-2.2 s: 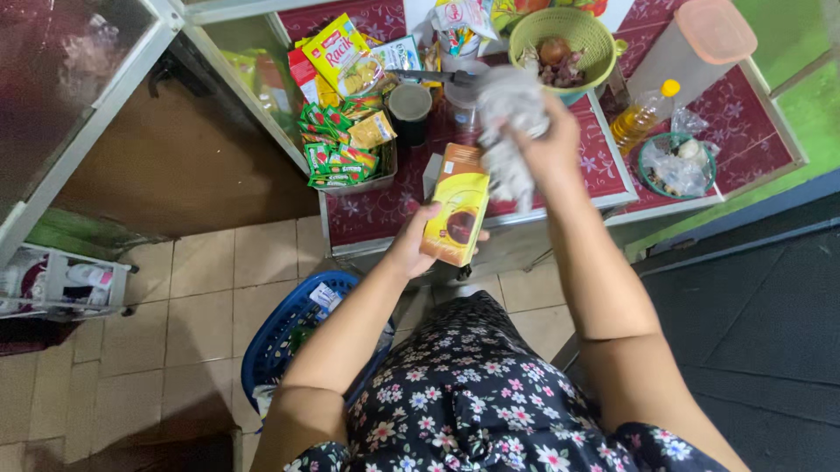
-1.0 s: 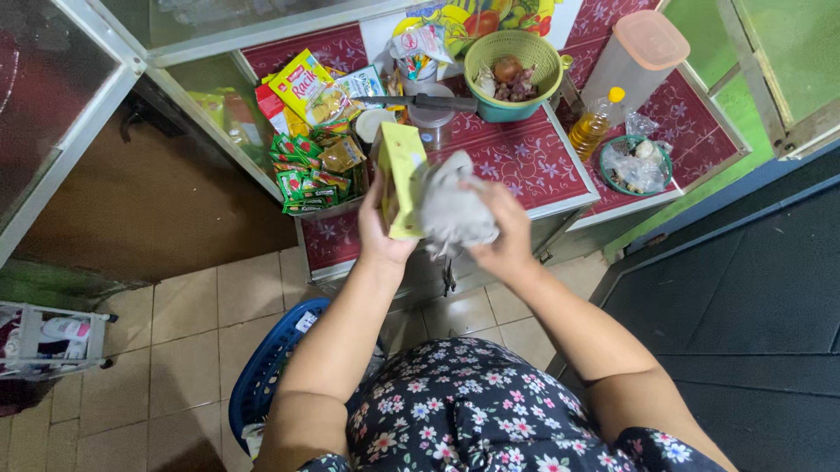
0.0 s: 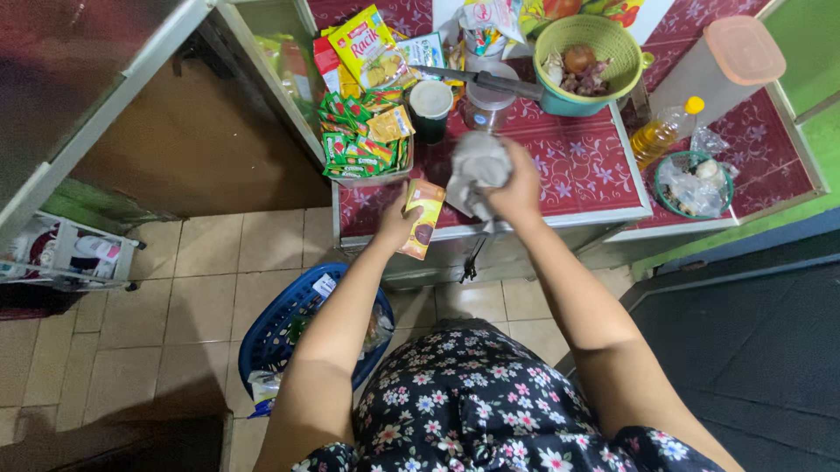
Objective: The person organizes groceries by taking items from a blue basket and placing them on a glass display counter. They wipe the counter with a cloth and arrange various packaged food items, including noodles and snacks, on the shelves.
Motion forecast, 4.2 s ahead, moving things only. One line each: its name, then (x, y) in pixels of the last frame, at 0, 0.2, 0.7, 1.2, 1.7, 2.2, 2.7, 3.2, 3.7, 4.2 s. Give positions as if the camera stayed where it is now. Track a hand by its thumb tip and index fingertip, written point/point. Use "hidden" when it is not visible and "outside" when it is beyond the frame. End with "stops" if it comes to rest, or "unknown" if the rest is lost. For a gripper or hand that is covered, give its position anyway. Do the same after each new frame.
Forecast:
yellow and brown box: (420, 219) (416, 214) (417, 200) stops
grey cloth: (478, 173) (534, 160) (553, 171) (569, 175) (509, 179) (502, 157) (528, 178) (478, 200) (511, 199) (511, 199)
white and green tea box: (458, 199) (458, 199) (508, 182) (501, 205) (469, 178) (467, 192) (483, 187) (440, 127) (490, 118) (594, 94)
left hand: (421, 210)/(405, 181) (414, 203)/(404, 178) (495, 213)/(483, 155) (467, 199)/(463, 193) (461, 182)/(476, 168) (442, 197)/(469, 182) (449, 182)/(473, 176) (411, 140)/(424, 122) (443, 134)/(437, 108) (490, 113)/(486, 81)
right hand: (477, 183)/(496, 139) (516, 175)/(543, 130) (543, 191)/(553, 142) (567, 181)/(560, 139) (473, 183)/(504, 137) (489, 143)/(516, 110) (501, 173)/(512, 147) (475, 202)/(476, 179) (499, 160)/(534, 118) outside

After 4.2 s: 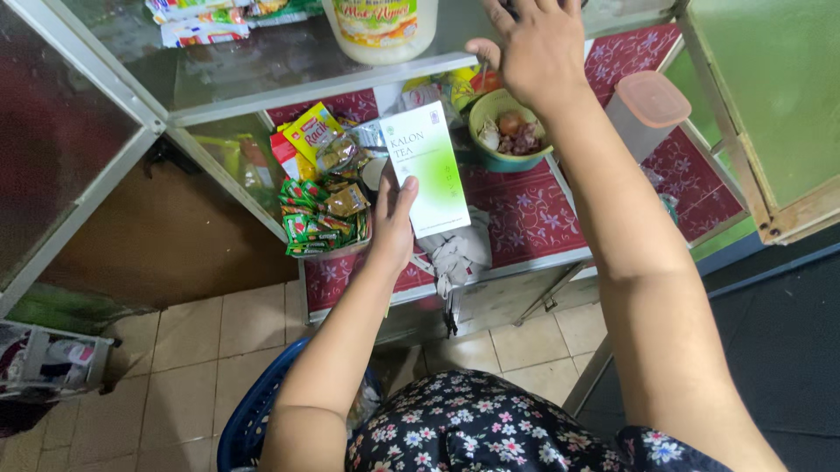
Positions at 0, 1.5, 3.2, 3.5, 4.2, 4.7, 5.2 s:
yellow and brown box: (358, 262) (358, 262) (358, 262) (358, 262) (386, 243) (442, 235) (540, 149)
white and green tea box: (425, 170) (525, 1) hidden hidden hidden hidden hidden
left hand: (412, 181)/(407, 156) (438, 124)/(416, 71) (409, 159)/(401, 123) (397, 227)/(383, 197) (395, 276)/(370, 215) (438, 261)/(438, 180) (452, 205)/(420, 130)
right hand: (475, 44)/outside outside outside (476, 125)/(480, 104) (426, 263)/(424, 218) (488, 253)/(490, 187) (568, 178)/(630, 117)

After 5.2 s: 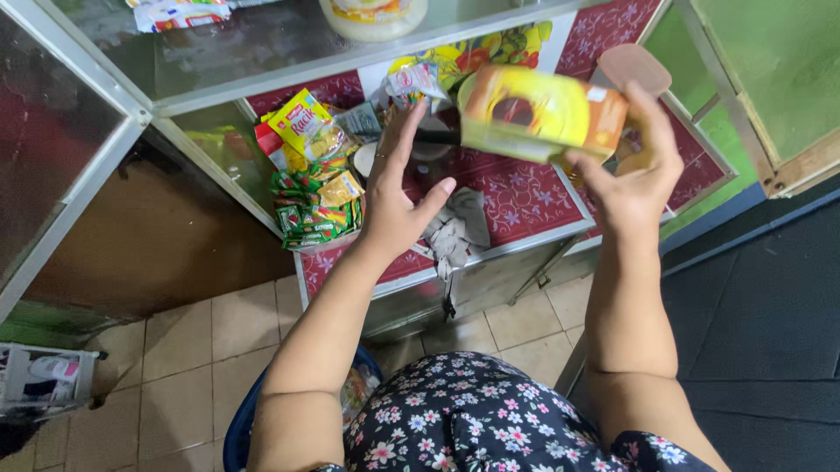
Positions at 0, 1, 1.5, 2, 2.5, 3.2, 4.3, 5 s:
yellow and brown box: (542, 114) outside outside outside hidden hidden hidden hidden
clear bag of colourful sachets: (357, 389) (357, 389) (357, 389) (357, 389) (357, 389) (357, 389) (357, 389) (333, 399)
left hand: (451, 181)/(419, 105) (447, 156)/(425, 94) (458, 162)/(441, 104) (452, 166)/(435, 109) (417, 191)/(399, 146) (342, 301)/(339, 278) (324, 444)/(320, 432) (318, 467)/(315, 454)
right hand: (564, 152)/(624, 89) (478, 16)/outside (476, 7)/outside outside (474, 116)/(472, 92) (391, 281)/(383, 276) (362, 413)/(357, 406) (335, 412)/(327, 407)

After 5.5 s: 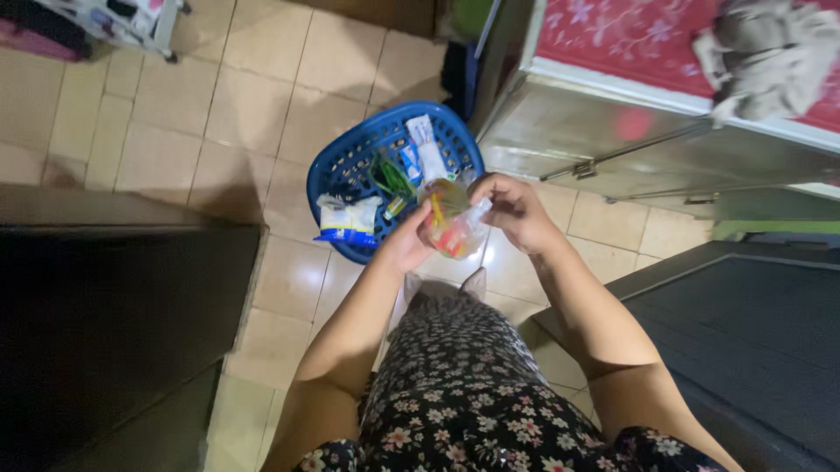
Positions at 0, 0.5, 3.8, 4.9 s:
clear bag of colourful sachets: (453, 219) (586, 190) hidden hidden
left hand: (425, 202)/(446, 196) (577, 206)/(577, 157) unknown
right hand: (486, 223)/(479, 204) (611, 251)/(627, 205) unknown

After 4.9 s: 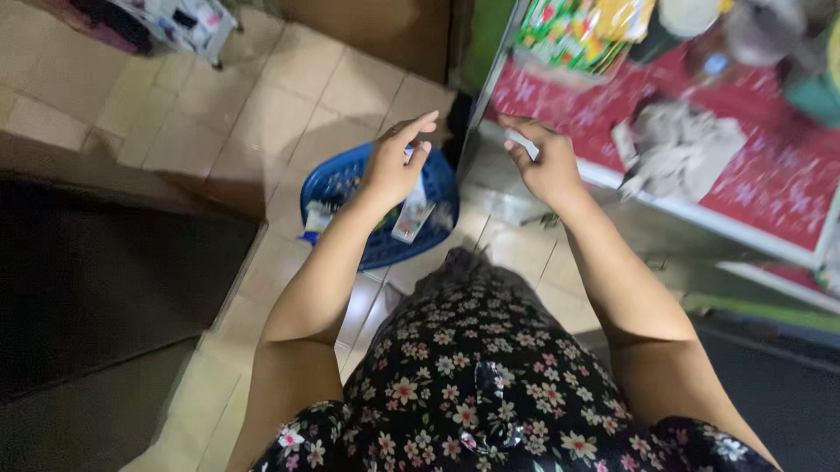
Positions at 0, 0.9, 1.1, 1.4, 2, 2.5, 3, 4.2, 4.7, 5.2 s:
white packet with blue stripe: (416, 194) (416, 194) (416, 194) (405, 194) (393, 232) (370, 251) (373, 247) (550, 191) (681, 108) (689, 50)
small clear bag with red contents: hidden (427, 219) (427, 219) (427, 219) (427, 219) (434, 224) (433, 216) (652, 246) outside outside
left hand: (426, 145)/(435, 111) (384, 240)/(387, 224) (380, 242)/(379, 226) (368, 246)/(368, 233) (381, 217)/(386, 216) (369, 233)/(370, 231) (368, 226)/(371, 224) (586, 207)/(591, 211) (803, 104)/(785, 103) (812, 1)/(829, 4)
right hand: (508, 145)/(504, 118) (423, 230)/(425, 223) (401, 220)/(414, 200) (399, 214)/(416, 190) (409, 237)/(399, 236) (427, 233)/(442, 227) (445, 224)/(447, 215) (671, 254)/(733, 242) outside outside

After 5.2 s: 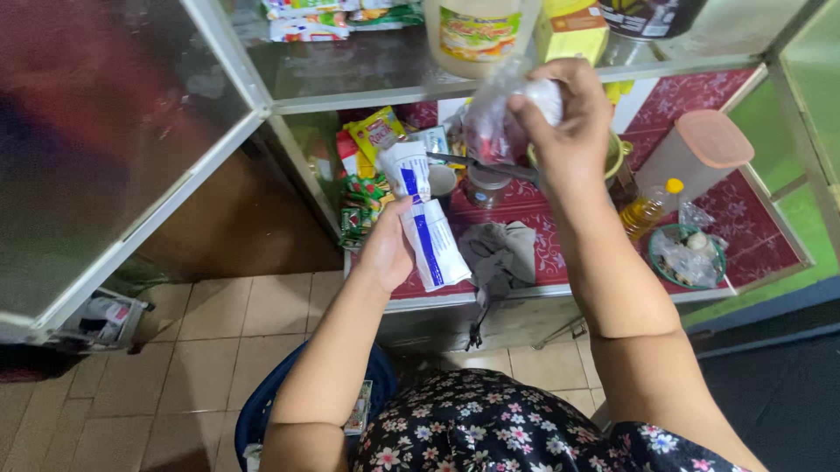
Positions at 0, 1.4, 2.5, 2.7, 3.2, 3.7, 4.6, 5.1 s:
yellow and brown box: (575, 33) (575, 33) (575, 33) (575, 33) (575, 33) (575, 33) (608, 8) (628, 14)
white packet with blue stripe: (424, 216) (364, 190) (662, 81) (665, 22) outside outside outside outside
small clear bag with red contents: (505, 115) (309, 57) stops
left hand: (406, 199)/(422, 194) (355, 185)/(358, 172) (522, 139)/(521, 95) (539, 114)/(536, 76) (562, 100)/(561, 54) (585, 86)/(570, 29) (598, 45)/(602, 10) (595, 37)/outside
right hand: (509, 99)/(535, 81) (393, 168)/(387, 132) (663, 147)/(687, 115) (672, 67)/(703, 33) (674, 26)/outside (658, 30)/outside (679, 20)/outside (676, 22)/outside

